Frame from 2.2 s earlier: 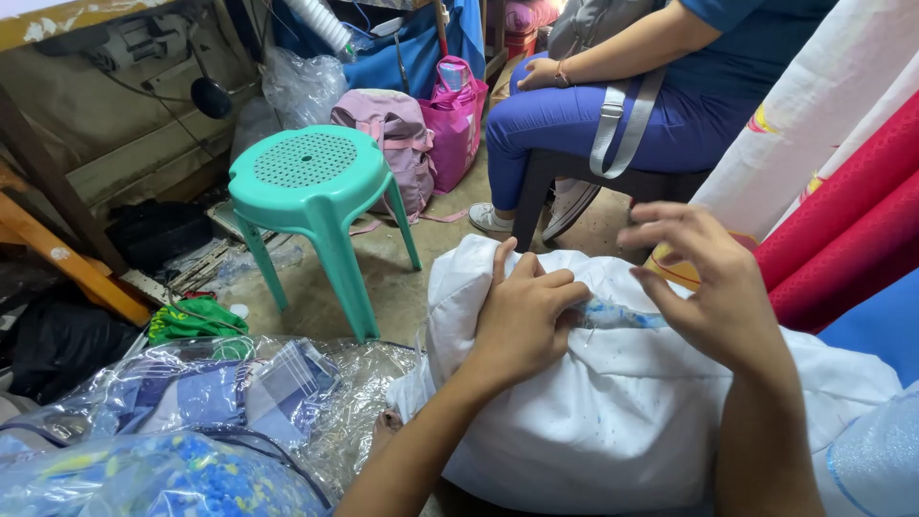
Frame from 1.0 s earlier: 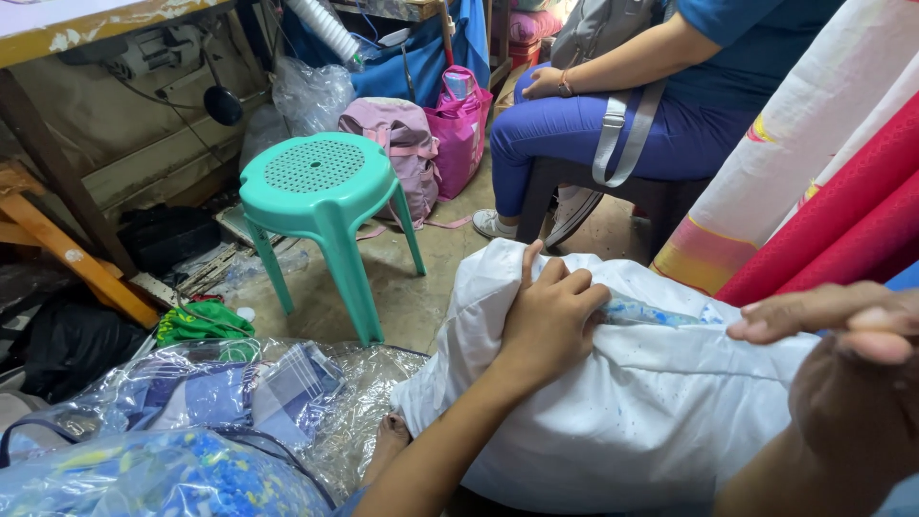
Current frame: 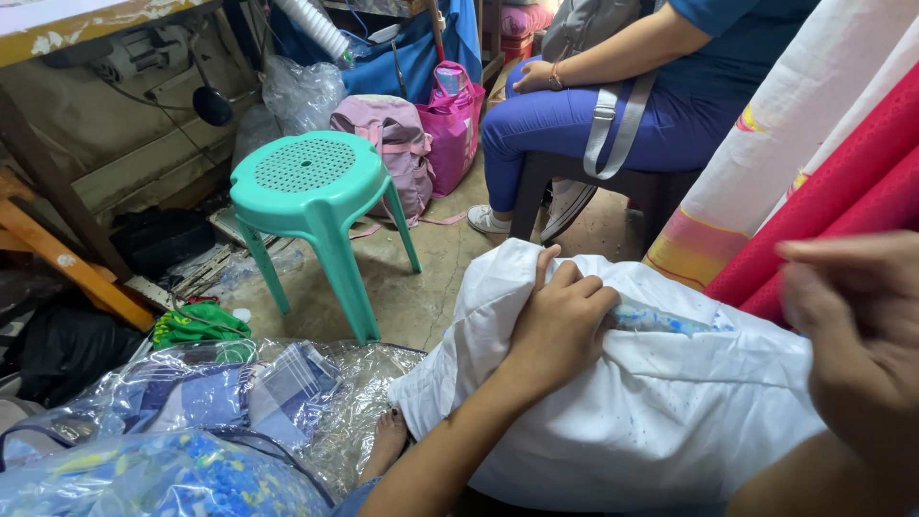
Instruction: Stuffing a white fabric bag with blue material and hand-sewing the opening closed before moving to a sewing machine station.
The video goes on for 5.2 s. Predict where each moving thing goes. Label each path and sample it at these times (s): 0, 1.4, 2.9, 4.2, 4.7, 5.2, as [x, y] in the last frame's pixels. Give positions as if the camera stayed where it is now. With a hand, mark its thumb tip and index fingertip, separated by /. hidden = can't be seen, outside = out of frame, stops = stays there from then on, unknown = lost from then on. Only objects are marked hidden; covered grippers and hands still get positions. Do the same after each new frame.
stuffed white fabric bag: [653, 388] [645, 389] [629, 380] [655, 388] [650, 388] [659, 382]
sewing needle with white thread: hidden [637, 297] hidden hidden hidden [791, 321]
left hand: [604, 310]/[603, 316] [585, 312]/[601, 312] [574, 295]/[593, 265] [588, 311]/[610, 322] [606, 306]/[622, 294] [609, 327]/[620, 300]
right hand: [799, 267]/[792, 249] [634, 293]/[627, 307] [589, 313]/[577, 316] [718, 321]/[747, 321] [887, 398]/[875, 406] [838, 269]/[841, 275]

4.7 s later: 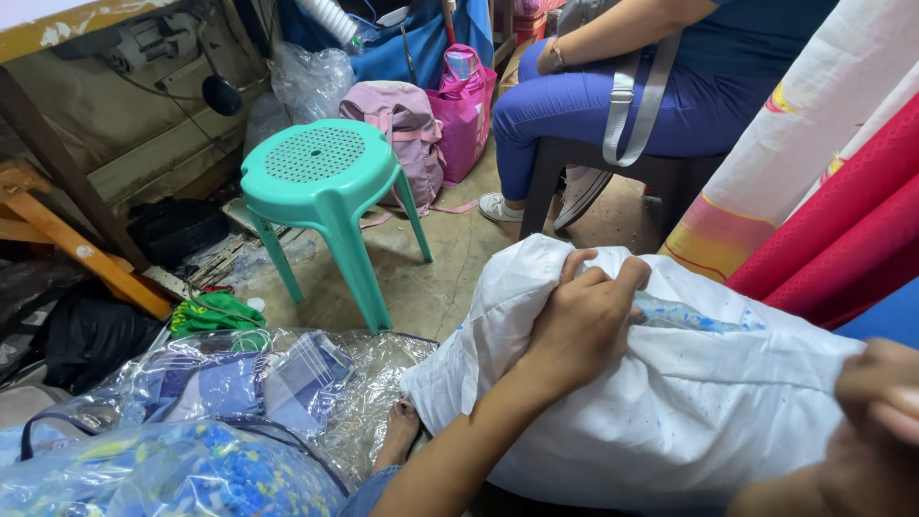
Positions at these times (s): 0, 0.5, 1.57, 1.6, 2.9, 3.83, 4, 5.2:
stuffed white fabric bag: [663, 385] [673, 379] [653, 375] [651, 375] [647, 371] [641, 369] stops
sewing needle with white thread: hidden [817, 316] hidden hidden hidden hidden hidden [663, 307]
left hand: [617, 300]/[635, 288] [621, 322]/[633, 294] [563, 302]/[578, 310] [565, 302]/[579, 311] [571, 299]/[595, 302] [566, 306]/[595, 307] [570, 298]/[594, 300] [576, 300]/[616, 304]
right hand: outside/[908, 406] [869, 259]/[873, 267] [621, 294]/[606, 301] [622, 293]/[610, 299] [618, 298]/[619, 299] [629, 297]/[619, 288] [616, 290]/[608, 299] [693, 318]/[692, 315]

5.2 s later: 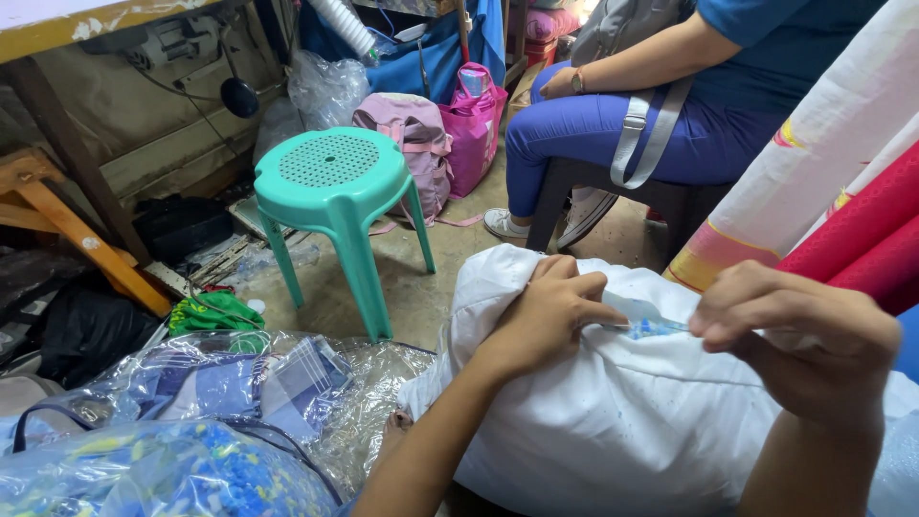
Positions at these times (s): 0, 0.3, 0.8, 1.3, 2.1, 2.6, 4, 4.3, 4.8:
stuffed white fabric bag: [649, 388] [662, 396] [673, 400] [691, 422] [680, 415] [662, 396] [662, 399] [653, 400] [643, 389]
sewing needle with white thread: [684, 329] hidden hidden hidden hidden [707, 340] [713, 347] [697, 341] [560, 321]
left hand: [587, 319]/[627, 324] [613, 314]/[645, 323] [614, 321]/[642, 316] [622, 369]/[668, 326] [622, 359]/[652, 355] [599, 317]/[597, 332] [577, 309]/[591, 271] [548, 318]/[564, 312] [566, 328]/[546, 328]
right hand: [714, 341]/[712, 338] [769, 344]/[774, 340] [780, 379]/[800, 367] unknown

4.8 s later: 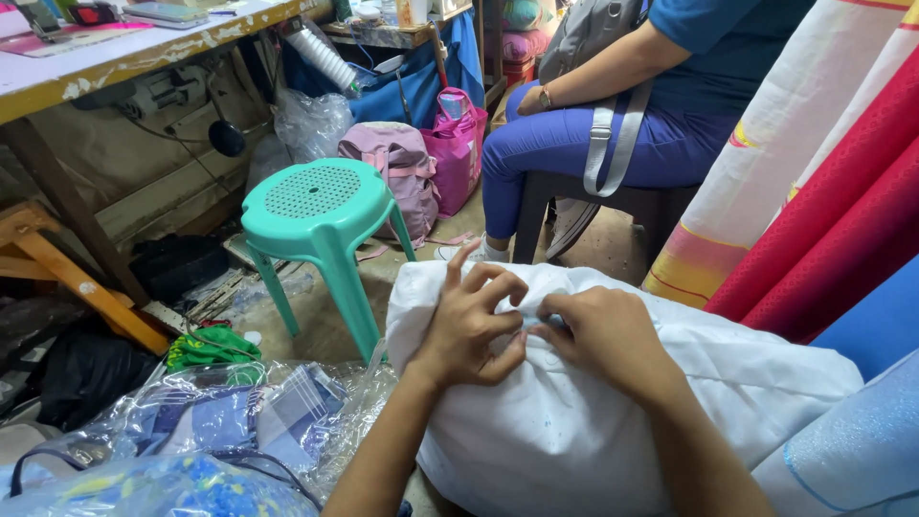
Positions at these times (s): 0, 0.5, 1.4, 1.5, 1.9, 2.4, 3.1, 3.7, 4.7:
sewing needle with white thread: [526, 330] [576, 322] hidden hidden hidden hidden hidden hidden hidden
left hand: [522, 336]/[505, 338] [492, 316]/[492, 290] [524, 332]/[521, 310] [530, 335]/[522, 308] [535, 322]/[527, 311] [536, 316]/[543, 300] [530, 311]/[528, 306] [524, 350]/[504, 318] [516, 325]/[516, 312]
right hand: [548, 328]/[544, 316] [600, 324]/[598, 318] [558, 291]/[567, 297] [561, 292]/[567, 299] [562, 309]/[562, 303] [566, 309]/[568, 298] [545, 314]/[554, 311] [534, 335]/[532, 315] [537, 319]/[548, 316]

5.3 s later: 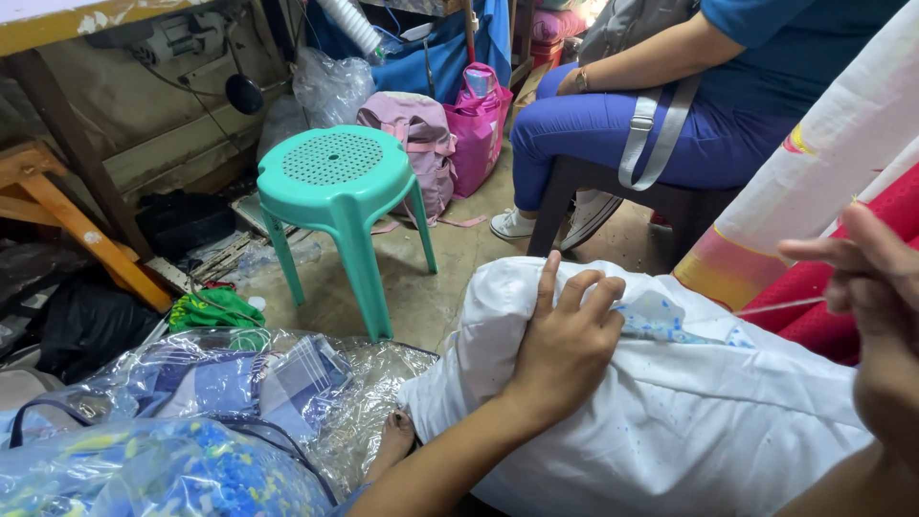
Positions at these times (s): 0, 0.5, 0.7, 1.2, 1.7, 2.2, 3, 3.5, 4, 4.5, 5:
stuffed white fabric bag: [661, 396] [661, 399] [655, 391] [659, 395] [656, 394] [656, 390] [638, 386] [647, 386] [649, 389] stops
sewing needle with white thread: [811, 302] [625, 313] [625, 307] [622, 312] [619, 312] [624, 306] [641, 325] [652, 338] [636, 348] [630, 350] [615, 332]
left hand: [610, 313]/[600, 333] [605, 317]/[602, 333] [600, 308]/[597, 325] [606, 309]/[604, 319] [606, 311]/[604, 320] [596, 309]/[597, 319] [589, 307]/[589, 307] [591, 301]/[592, 314] [596, 303]/[591, 319] [600, 304]/[597, 324] [609, 300]/[609, 311]
right hand: [857, 282]/[841, 216] [669, 312]/[644, 312] [646, 299]/[633, 299] [635, 302]/[621, 312] [636, 301]/[620, 313] [631, 302]/[624, 300] [597, 321]/[596, 330] [662, 319]/[658, 315] [650, 327]/[651, 323] [630, 334]/[631, 336] [621, 322]/[618, 321]

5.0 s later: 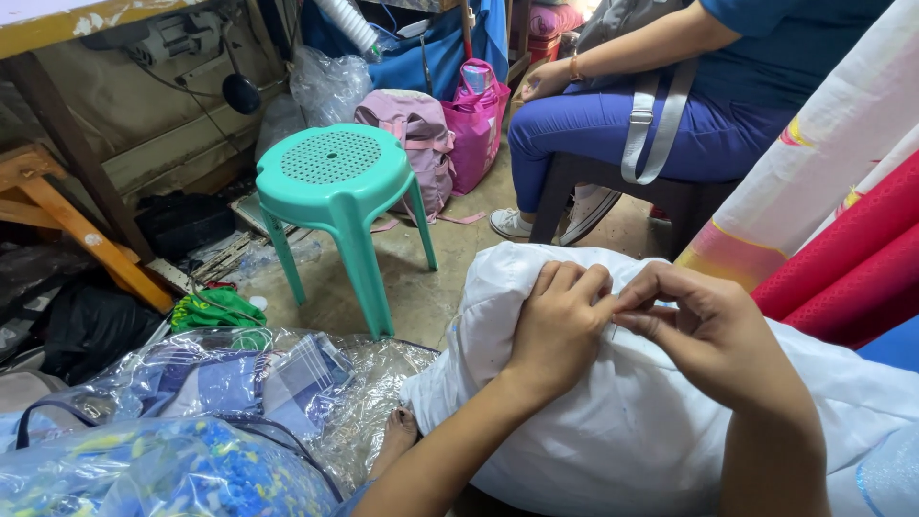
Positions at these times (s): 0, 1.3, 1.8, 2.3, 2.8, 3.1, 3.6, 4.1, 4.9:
stuffed white fabric bag: [655, 385] [656, 385] [645, 378] [639, 379] [642, 419] [658, 419] [659, 417] [656, 421] [632, 430]
left hand: [609, 295]/[608, 306] [598, 291]/[593, 299] [577, 305]/[578, 290] [550, 321]/[557, 282] [589, 398]/[588, 379] [598, 408]/[595, 397] [600, 416]/[590, 384] [591, 394]/[597, 385] [554, 389]/[565, 389]
right hand: [621, 317]/[618, 316] [632, 295]/[650, 281] [592, 301]/[591, 294] [585, 307]/[581, 299] [608, 396]/[613, 395] [618, 409]/[622, 406] [631, 404]/[637, 402] [634, 395]/[637, 391] [654, 380]/[628, 366]

